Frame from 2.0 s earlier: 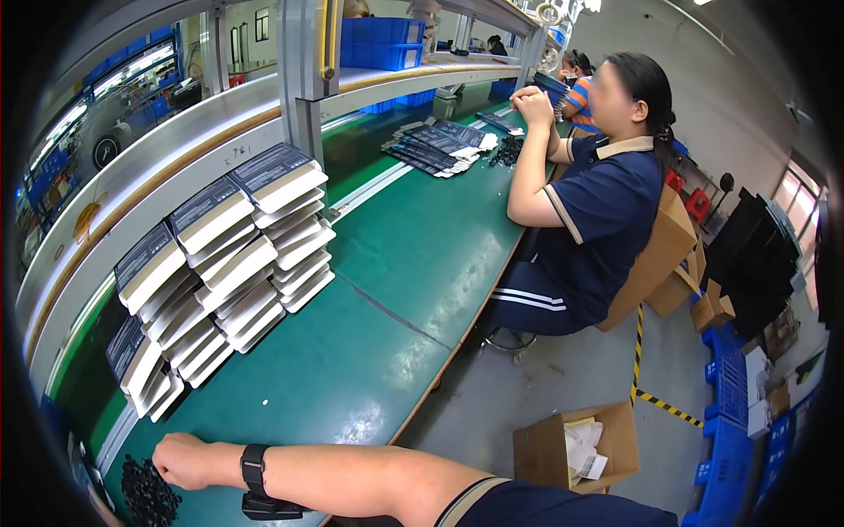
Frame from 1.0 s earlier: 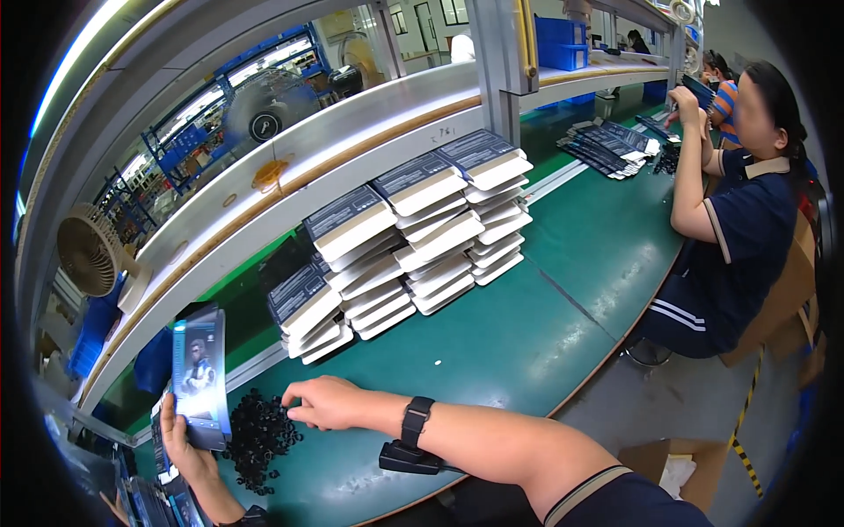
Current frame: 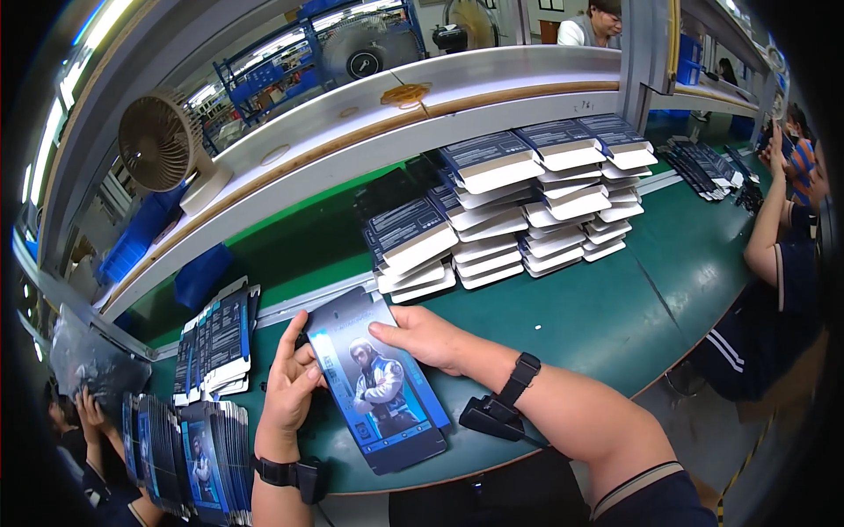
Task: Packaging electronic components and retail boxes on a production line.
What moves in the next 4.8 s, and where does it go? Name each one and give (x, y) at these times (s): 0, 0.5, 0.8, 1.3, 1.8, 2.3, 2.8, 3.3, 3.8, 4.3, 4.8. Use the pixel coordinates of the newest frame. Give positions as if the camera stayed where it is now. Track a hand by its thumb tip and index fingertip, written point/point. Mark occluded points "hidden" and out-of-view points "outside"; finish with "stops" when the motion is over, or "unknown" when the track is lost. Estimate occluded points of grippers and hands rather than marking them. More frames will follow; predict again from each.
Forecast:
flat dark blue printed retail box: (376, 382) (386, 400) (382, 420) (377, 421) (345, 432) (356, 405) (359, 393) (357, 391) (368, 383) (371, 379) (364, 381)
left hand: (320, 368)/(305, 316) (319, 358)/(314, 328) (324, 361)/(324, 340) (321, 362)/(325, 350) (287, 365)/(290, 359) (269, 346)/(297, 318) (267, 347)/(307, 333) (268, 343)/(304, 332) (292, 336)/(324, 327) stops
right hand: (368, 328)/(357, 333) (358, 344)/(349, 354) (356, 353)/(356, 366) (353, 362)/(348, 376) (339, 394)/(330, 369) (349, 364)/(335, 318) (357, 361)/(347, 317) (357, 364)/(348, 322) (372, 388)/(343, 374) unknown

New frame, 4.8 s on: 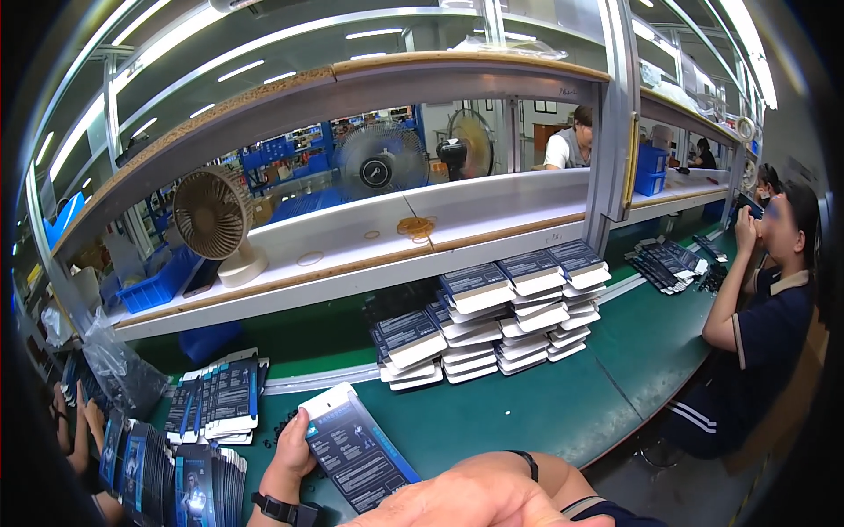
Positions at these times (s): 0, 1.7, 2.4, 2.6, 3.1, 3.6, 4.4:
right hand: (627, 498)/outside (615, 511)/outside outside outside outside outside outside

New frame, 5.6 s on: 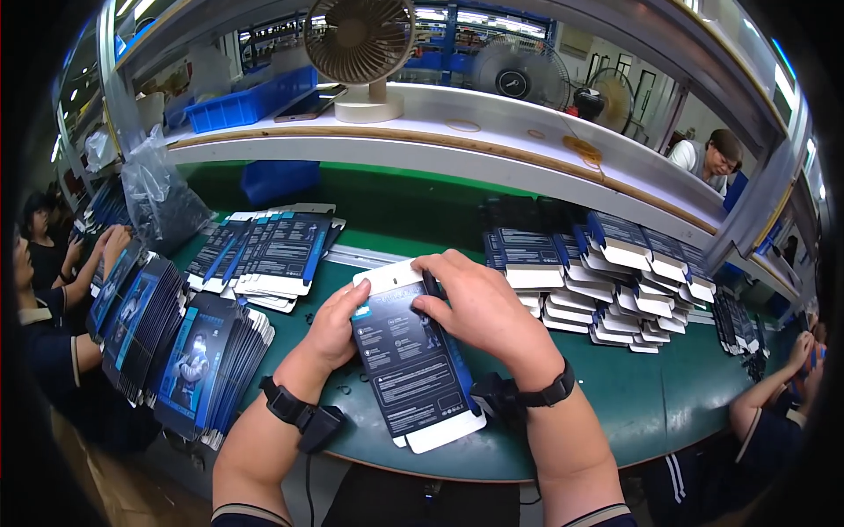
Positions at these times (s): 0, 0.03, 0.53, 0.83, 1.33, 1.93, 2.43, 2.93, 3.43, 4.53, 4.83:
flat dark blue printed retail box: (411, 356) (409, 355) (337, 319) (374, 334) (385, 341) (397, 370) (439, 365) (431, 384) stops
clear plastic bag: (214, 74) (214, 74) (214, 74) (214, 74) (214, 74) (214, 74) (214, 74) (214, 74) (214, 74) (214, 74) (223, 90)
left hand: (363, 280)/(390, 277) (356, 275)/(385, 274) (285, 240)/(314, 249) (308, 255)/(349, 253) (333, 264)/(370, 265) (365, 285)/(394, 288) (393, 292)/(395, 266) (266, 306)/(271, 253) unknown
right hand: (420, 299)/(421, 263) (418, 295)/(419, 257) (412, 310)/(411, 297) (407, 323)/(407, 313) (410, 295)/(416, 290) (455, 293)/(450, 282) (457, 335)/(457, 325) (443, 349)/(441, 344) (447, 347)/(444, 341) (446, 360)/(443, 354) (447, 361)/(444, 355)

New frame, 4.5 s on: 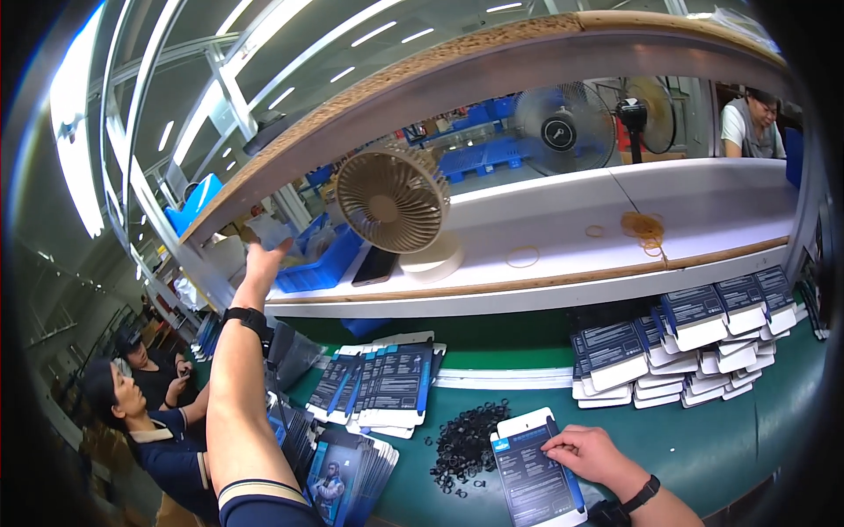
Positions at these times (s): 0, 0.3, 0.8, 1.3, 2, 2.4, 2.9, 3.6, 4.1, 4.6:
clear plastic bag: (277, 231) (300, 245) (313, 242) (314, 244) (313, 241) (310, 250) stops
left hand: (291, 241)/(262, 231) (290, 254)/(292, 238) (304, 274)/(315, 258) (305, 280)/(314, 249) (303, 284)/(309, 245) (365, 331)/(382, 287) (555, 449)/(580, 416) (556, 433)/(562, 413) (557, 429)/(557, 414) (495, 401)/(496, 387)
right hand: (550, 455)/(548, 449) (551, 456)/(548, 450) (550, 454)/(548, 448) (551, 454)/(549, 448) (547, 450)/(543, 445) (546, 448)/(543, 444) (542, 427)/(541, 423) (554, 421)/(550, 430) (562, 419)/(554, 430) (556, 425)/(546, 427)

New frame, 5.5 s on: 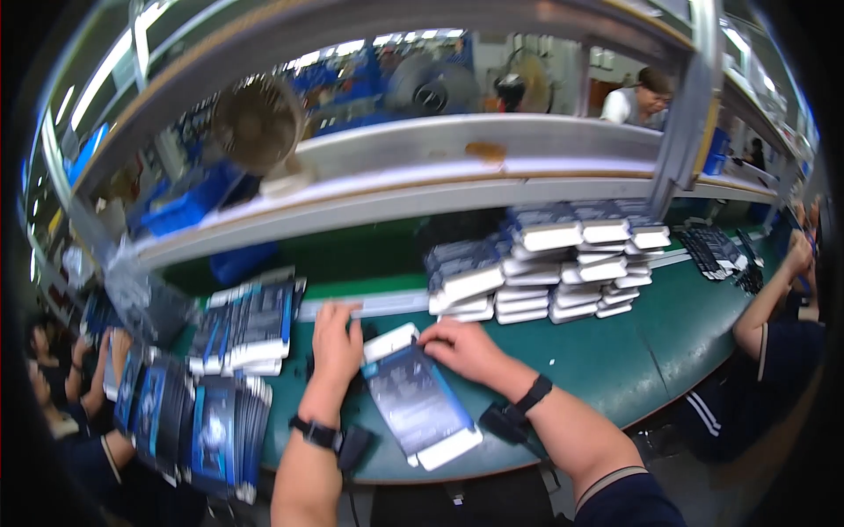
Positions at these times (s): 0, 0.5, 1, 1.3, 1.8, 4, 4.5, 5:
left hand: (354, 322)/(358, 307) (269, 423)/(276, 410) outside outside outside outside outside outside
right hand: (428, 351)/(421, 339) (438, 332)/(424, 309) outside/(529, 518) outside outside outside outside outside

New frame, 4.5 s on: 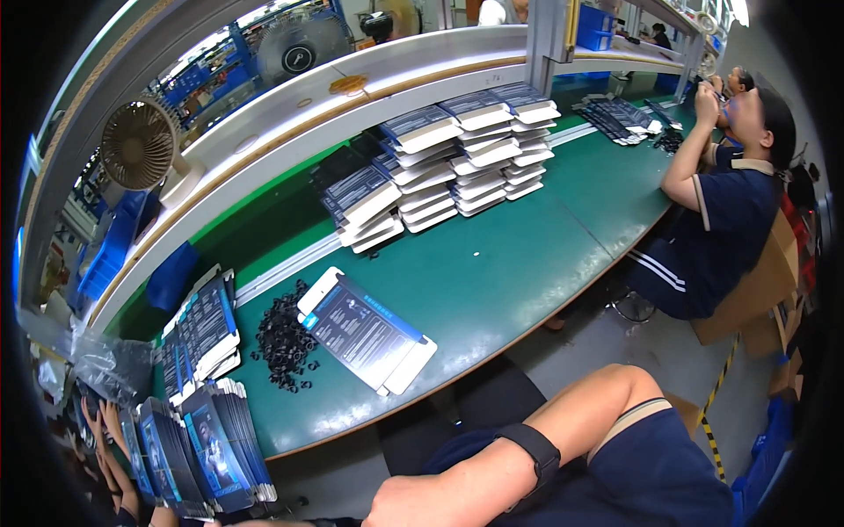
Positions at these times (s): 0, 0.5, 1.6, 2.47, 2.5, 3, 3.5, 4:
flat dark blue printed retail box: (365, 332) (365, 332) (365, 332) (365, 334) (365, 334) (365, 330) (378, 338) (384, 344)
left hand: outside outside (241, 289)/(227, 279) (319, 296)/(315, 290) (319, 296)/(315, 291) (319, 287)/(314, 284) (335, 290)/(328, 287) (339, 293)/(332, 292)
right hand: outside (545, 469)/(522, 471) (369, 288)/(364, 273) (366, 308)/(353, 280) (366, 307)/(354, 279) (360, 298)/(344, 259) (361, 299)/(342, 265) (361, 301)/(347, 278)

